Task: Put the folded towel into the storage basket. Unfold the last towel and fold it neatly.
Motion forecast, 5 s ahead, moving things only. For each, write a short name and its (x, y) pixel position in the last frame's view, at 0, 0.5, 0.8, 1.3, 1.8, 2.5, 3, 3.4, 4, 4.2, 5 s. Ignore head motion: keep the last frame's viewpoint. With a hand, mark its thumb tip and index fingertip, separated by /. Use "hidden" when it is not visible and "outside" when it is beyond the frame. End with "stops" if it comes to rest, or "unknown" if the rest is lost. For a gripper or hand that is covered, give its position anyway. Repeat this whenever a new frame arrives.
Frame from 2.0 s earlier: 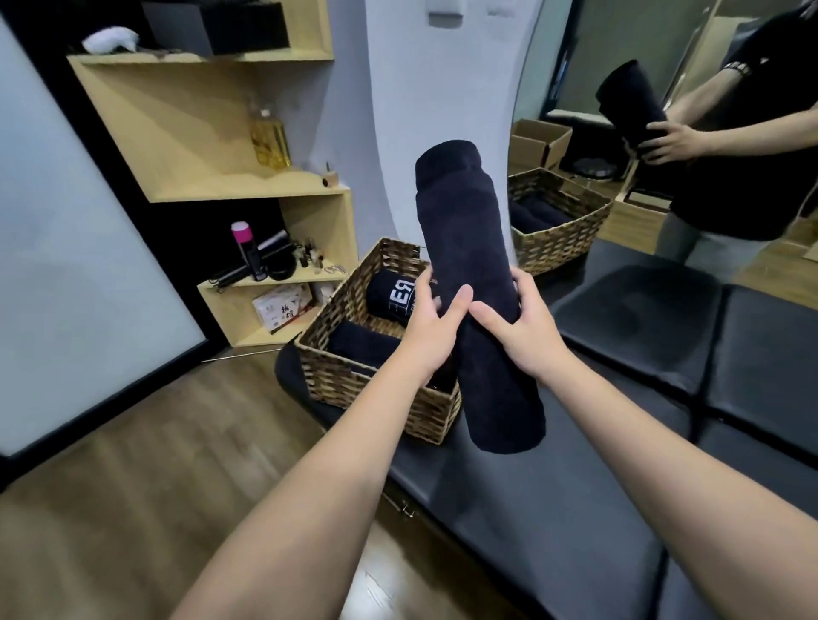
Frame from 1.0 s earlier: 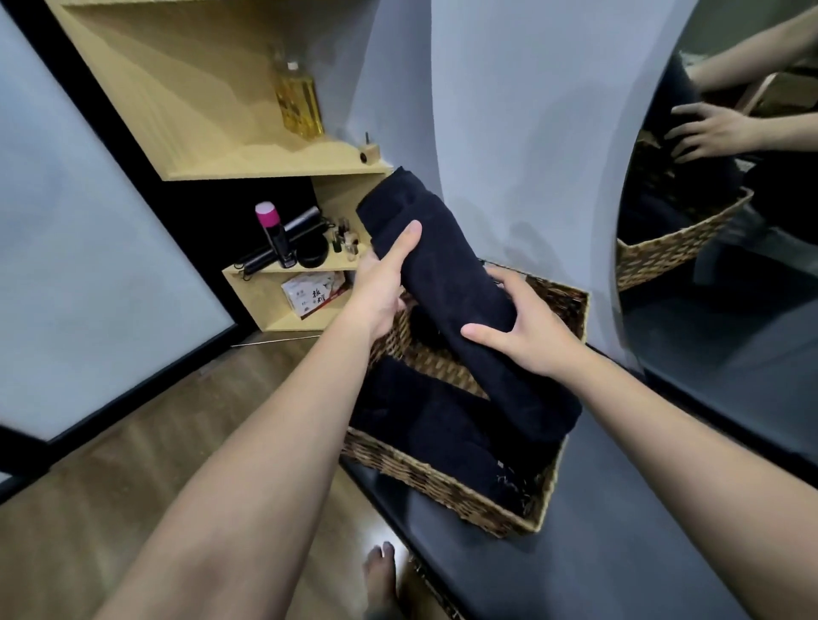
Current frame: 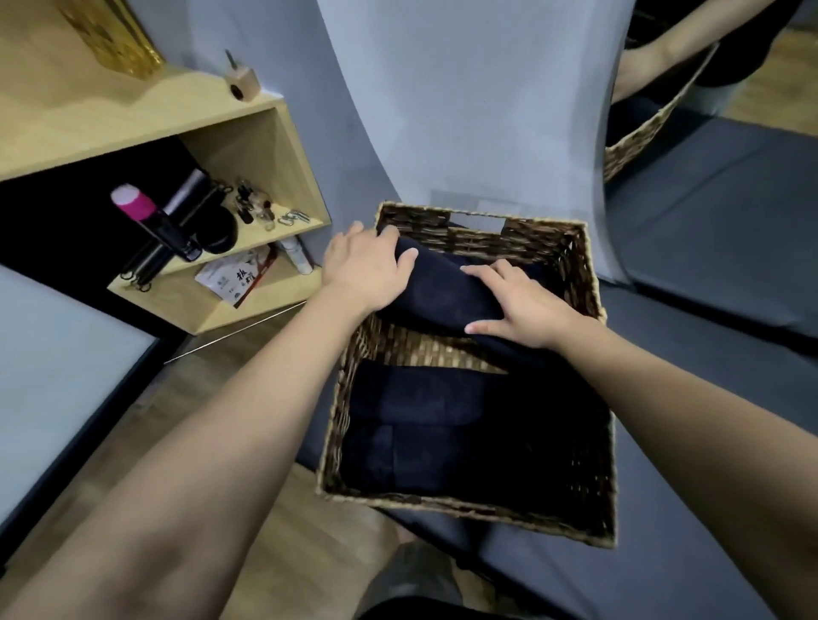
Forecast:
rolled dark navy towel: (463, 302) (460, 345) (469, 345) (471, 346) (466, 346) (473, 347) (477, 348) (506, 357) (506, 357) hidden hidden
left hand: (408, 250)/(387, 245) (434, 338)/(440, 309) (424, 358)/(427, 314) (402, 349)/(421, 311) (403, 351)/(421, 318) (419, 345)/(411, 320) (433, 348)/(418, 319) (510, 315)/(499, 281) (666, 343)/(668, 278) (778, 418)/(792, 343) outside
right hand: (467, 332)/(466, 273) (464, 365)/(454, 312) (509, 373)/(506, 309) (518, 377)/(517, 323) (511, 372)/(514, 323) (537, 359)/(539, 335) (523, 356)/(538, 341) (537, 335)/(545, 313) (691, 352)/(728, 310) (799, 441)/outside outside

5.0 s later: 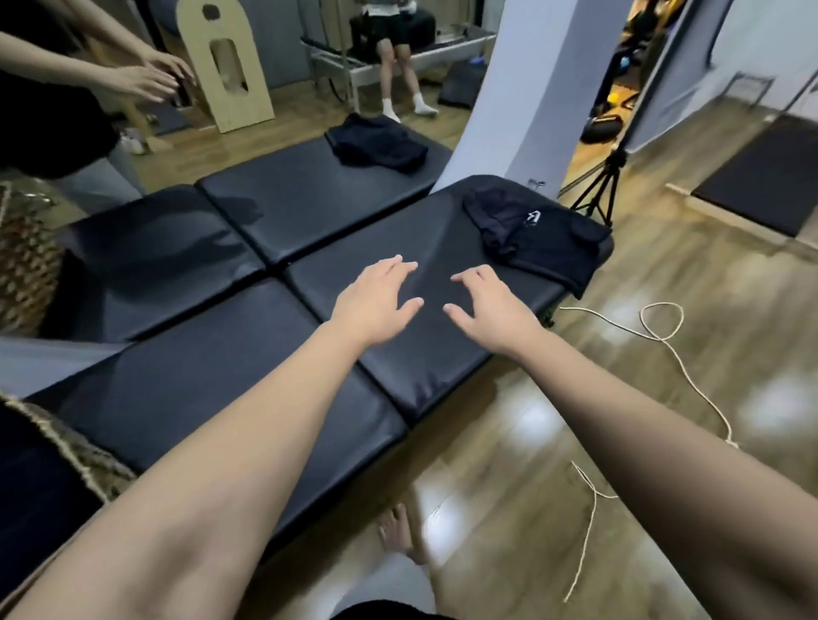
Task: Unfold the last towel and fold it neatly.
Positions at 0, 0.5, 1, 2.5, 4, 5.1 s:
navy towel with white REFORM logo: (537, 238) (537, 238) (537, 238) (533, 266) (456, 272) (428, 308)
left hand: (423, 295)/(417, 259) (492, 248)/(487, 223) (501, 220)/(492, 211) (499, 192)/(490, 204) (373, 261)/(358, 267) (342, 281)/(319, 284)
right hand: (449, 306)/(459, 280) (516, 254)/(526, 240) (524, 229)/(533, 221) (516, 204)/(521, 202) (456, 221)/(451, 218) (372, 260)/(367, 255)

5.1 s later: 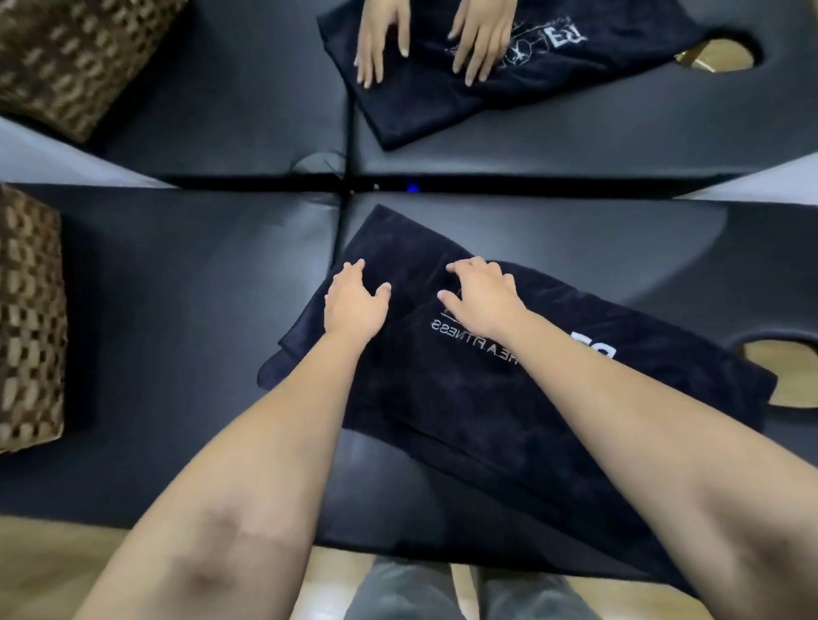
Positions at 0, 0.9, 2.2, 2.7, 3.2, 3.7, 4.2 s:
navy towel with white REFORM logo: (492, 384) (423, 351) (424, 333) (434, 333) (447, 329) (453, 342) (442, 356)
left hand: (384, 286)/(359, 263) (351, 210)/(344, 211) (463, 318)/(459, 278) (583, 379)/(575, 326) (637, 409)/(612, 349) (618, 428)/(603, 370) (577, 474)/(573, 416)
right hand: (443, 290)/(453, 266) (376, 217)/(382, 214) (497, 309)/(522, 277) (586, 322)/(607, 290) (622, 311)/(634, 279) (601, 324)/(603, 286) (592, 359)/(594, 314)

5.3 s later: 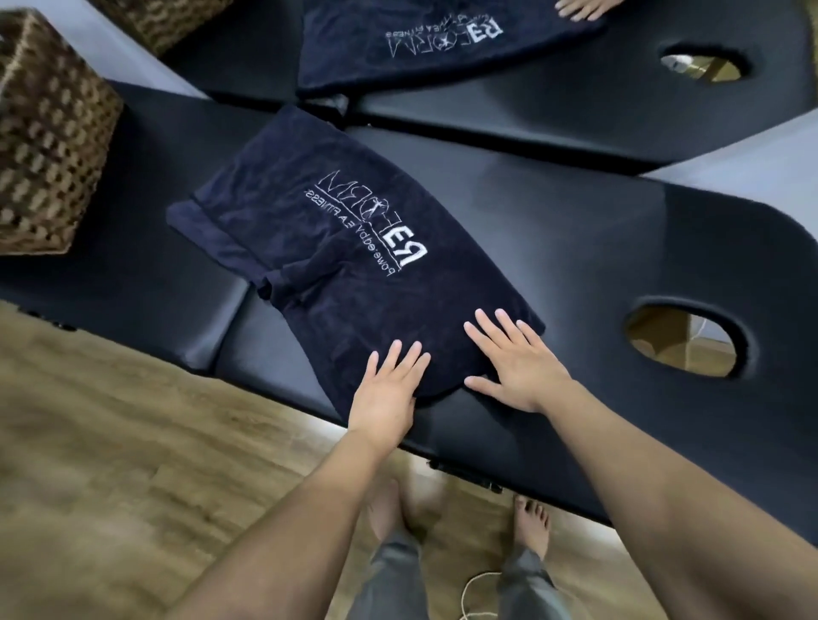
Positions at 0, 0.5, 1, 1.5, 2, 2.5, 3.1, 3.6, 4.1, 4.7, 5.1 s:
navy towel with white REFORM logo: (360, 262) (367, 292) (370, 301) (379, 293) (381, 304) (400, 328) (417, 332) (403, 317) (403, 314) (408, 326) (409, 347)
left hand: (407, 388)/(423, 345) (427, 432)/(449, 380) (439, 453)/(422, 409) (418, 439)/(375, 454) (424, 455)/(371, 442) (406, 466)/(423, 462) (394, 476)/(411, 459) (344, 471)/(364, 462) (478, 435)/(433, 403) (438, 417)/(422, 409) (437, 421)/(433, 447)
right hand: (472, 375)/(471, 320) (534, 375)/(507, 350) (543, 373)/(510, 350) (526, 347)/(531, 313) (545, 356)/(537, 321) (562, 363)/(558, 358) (562, 325)/(559, 333) (543, 305)/(530, 306) (537, 383)/(509, 341) (525, 343)/(513, 337) (531, 343)/(535, 348)

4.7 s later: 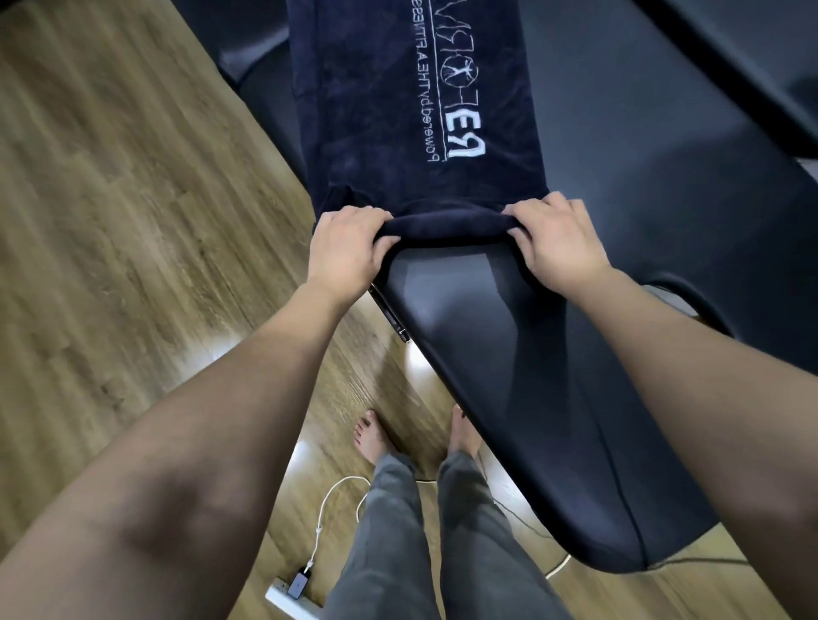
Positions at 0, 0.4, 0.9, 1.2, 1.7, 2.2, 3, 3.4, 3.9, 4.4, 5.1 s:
navy towel with white REFORM logo: (419, 128) (406, 146) (408, 157) (411, 149) (407, 153) (403, 141) (398, 122) (395, 102) (392, 89) (389, 72) (385, 64)
left hand: (392, 233)/(385, 223) (388, 232)/(374, 260) (411, 256)/(397, 250) (414, 264)/(399, 241) (408, 219)/(392, 243) (422, 223)/(391, 231) (416, 195)/(385, 201) (403, 146)/(390, 182) (391, 158)/(365, 175) (378, 135)/(364, 153) (379, 93)/(365, 130)
right hand: (518, 227)/(512, 217) (522, 225)/(524, 238) (502, 222)/(520, 227) (464, 248)/(492, 231) (473, 221)/(489, 221) (473, 193)/(487, 202) (447, 160)/(468, 178) (444, 172)/(462, 166) (443, 120)/(461, 147) (443, 114)/(462, 129) (432, 107)/(450, 109)

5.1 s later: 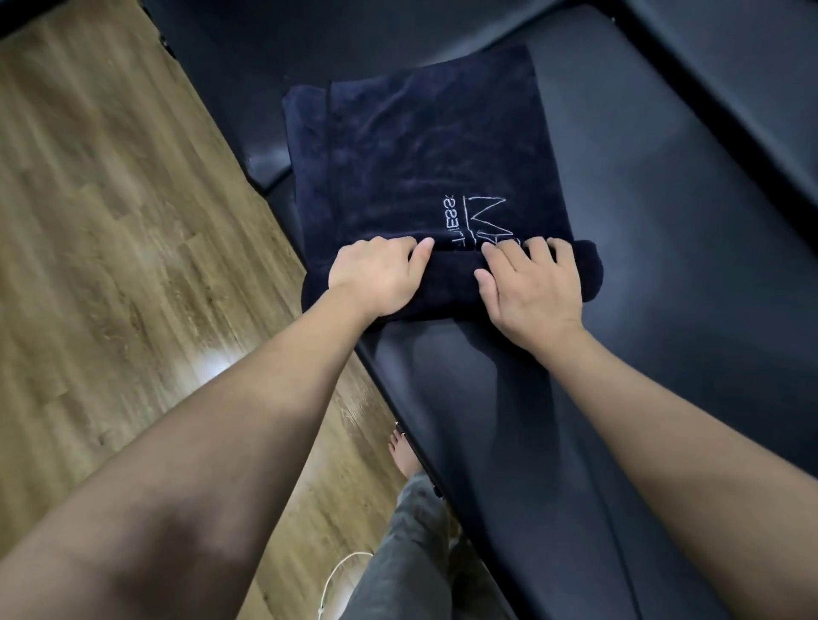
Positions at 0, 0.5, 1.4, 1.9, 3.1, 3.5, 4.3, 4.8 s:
navy towel with white REFORM logo: (435, 205) (435, 201) (431, 184) (429, 171) (422, 138) (426, 136) (421, 112) (417, 106)
left hand: (427, 238)/(407, 268) (440, 262)/(411, 261) (438, 231)/(408, 233) (425, 177)/(409, 214) (425, 164)/(411, 155) (422, 117)/(407, 150) (411, 99)/(401, 131) (404, 74)/(402, 112)
right hand: (486, 258)/(502, 250) (479, 221)/(496, 244) (468, 188)/(481, 210) (468, 185)/(485, 195) (447, 126)/(463, 151) (454, 133)/(459, 131) (447, 93)/(452, 117) (438, 77)/(450, 101)

